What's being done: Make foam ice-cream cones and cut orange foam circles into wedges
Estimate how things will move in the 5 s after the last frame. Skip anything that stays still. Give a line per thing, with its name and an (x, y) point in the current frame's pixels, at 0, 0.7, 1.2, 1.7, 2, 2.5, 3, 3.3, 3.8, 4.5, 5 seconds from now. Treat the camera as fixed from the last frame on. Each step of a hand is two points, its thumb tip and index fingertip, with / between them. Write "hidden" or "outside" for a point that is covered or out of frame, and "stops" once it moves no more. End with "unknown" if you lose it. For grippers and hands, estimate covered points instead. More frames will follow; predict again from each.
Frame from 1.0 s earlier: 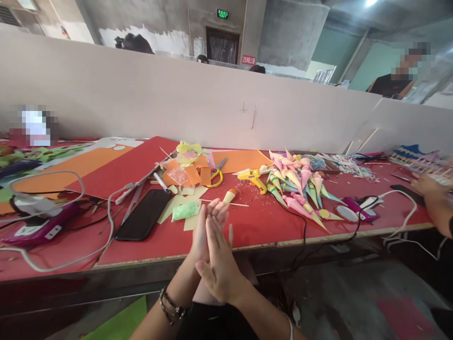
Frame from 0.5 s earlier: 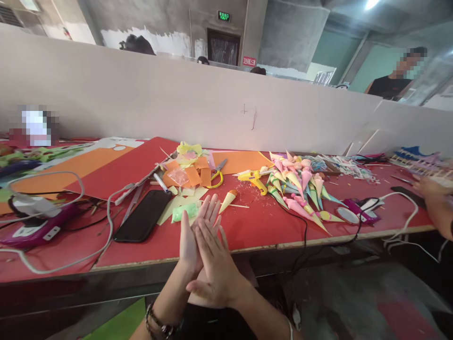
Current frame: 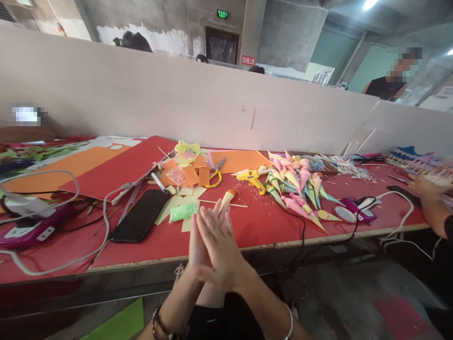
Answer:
yellow foam cone with orange top: (227, 198) (227, 198) (227, 198) (227, 198) (227, 198) (228, 195) (224, 193) (223, 212) (223, 214) (222, 214) (219, 214)
small green clay ball: hidden hidden hidden (212, 230) (231, 227) (253, 223) (254, 208) (248, 198) (243, 202) (241, 203) (229, 204)
left hand: (190, 211)/(214, 196) (185, 213)/(203, 196) (196, 214)/(216, 200) (187, 210)/(210, 197) (194, 208)/(217, 198) (231, 200)/(228, 188) (226, 199)/(224, 190) (225, 217)/(227, 212) (225, 218)/(227, 213) (222, 220)/(222, 204) (220, 227)/(220, 207)
right hand: (186, 273)/(199, 217) (182, 281)/(190, 227) (191, 268)/(203, 219) (200, 261)/(212, 216) (215, 250)/(208, 235) (249, 226)/(248, 221) (252, 211)/(250, 207) (247, 204)/(245, 198) (243, 208)/(239, 202) (243, 212)/(246, 190) (241, 215)/(246, 203)

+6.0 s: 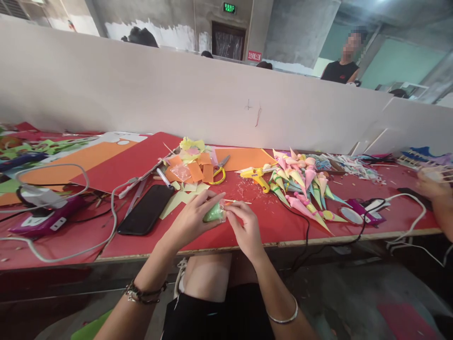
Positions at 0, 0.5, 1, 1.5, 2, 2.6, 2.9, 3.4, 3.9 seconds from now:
yellow foam cone with orange top: (222, 214) (222, 214) (222, 214) (224, 210) (223, 209) (214, 202) (216, 203) stops
bag of green clay: (214, 214) (216, 220) (187, 210) stops
small green clay ball: (235, 201) (235, 201) (235, 201) (234, 201) (233, 200) (219, 184) (220, 185) stops
small pinch of green clay: hidden hidden (238, 209) (243, 221) (246, 220) hidden hidden hidden hidden
left hand: (223, 217)/(228, 197) (222, 224)/(228, 203) (197, 211)/(200, 196) (228, 216)/(224, 232) (226, 216)/(223, 207) (222, 207)/(219, 208) (223, 208)/(219, 211) (224, 208)/(221, 218) (222, 207)/(219, 219)
right hand: (228, 212)/(219, 209) (230, 213)/(230, 215) (239, 211)/(238, 207) (245, 213)/(244, 215) (246, 211)/(246, 216) (245, 210)/(243, 208) (242, 209)/(240, 206) (242, 211)/(240, 209) (241, 213)/(238, 212)

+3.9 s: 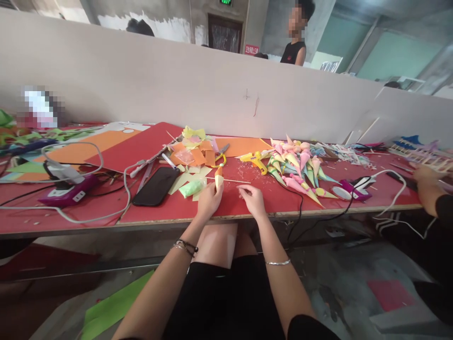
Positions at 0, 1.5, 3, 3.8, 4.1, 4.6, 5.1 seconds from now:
yellow foam cone with orange top: (219, 179) (223, 187) (223, 187) (227, 182) stops
small green clay ball: (222, 165) (231, 175) stops

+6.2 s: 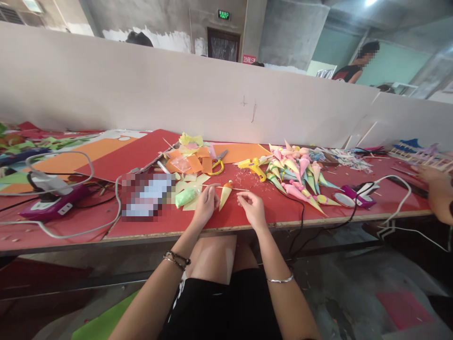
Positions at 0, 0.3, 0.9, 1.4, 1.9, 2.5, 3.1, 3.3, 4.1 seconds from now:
left hand: (214, 186)/(221, 187) (213, 184)/(222, 190) (212, 186)/(215, 184) (211, 188)/(214, 186) (211, 190)/(215, 185) (211, 186)/(218, 192) (213, 189)/(219, 192) (213, 189)/(219, 191) (225, 194)/(218, 184)

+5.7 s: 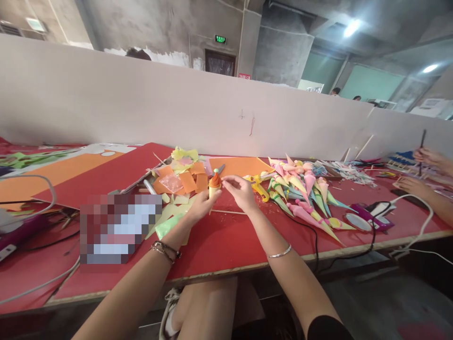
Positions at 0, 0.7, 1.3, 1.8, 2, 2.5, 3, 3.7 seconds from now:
yellow foam cone with orange top: hidden (216, 190) (216, 191) (216, 190) (217, 190) (219, 194) (213, 185) (207, 183)
small green clay ball: hidden (218, 172) (219, 172) (216, 172) (216, 173) (225, 174) (218, 169) (206, 166)
right hand: (223, 182)/(221, 180) (220, 189)/(218, 188) (221, 187)/(220, 187) (222, 188)/(222, 186) (222, 187)/(222, 186) (218, 187)/(221, 172) (224, 182)/(222, 175) (225, 192)/(221, 196)

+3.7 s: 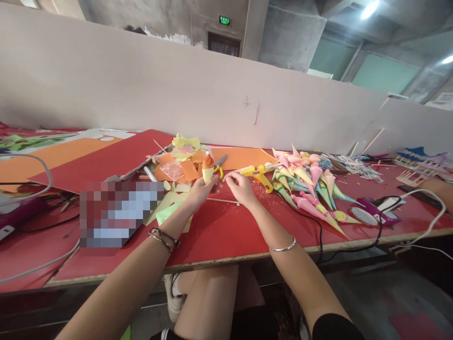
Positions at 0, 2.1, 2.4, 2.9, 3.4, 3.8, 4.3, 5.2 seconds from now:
yellow foam cone with orange top: (207, 171) hidden (219, 179) stops
small green clay ball: (207, 153) hidden (225, 163) (225, 161) stops
right hand: (226, 180)/(223, 184) (229, 171)/(230, 169) (225, 174)/(225, 174) (225, 175)/(223, 174) (225, 175)/(230, 172) (223, 176)/(222, 168) stops

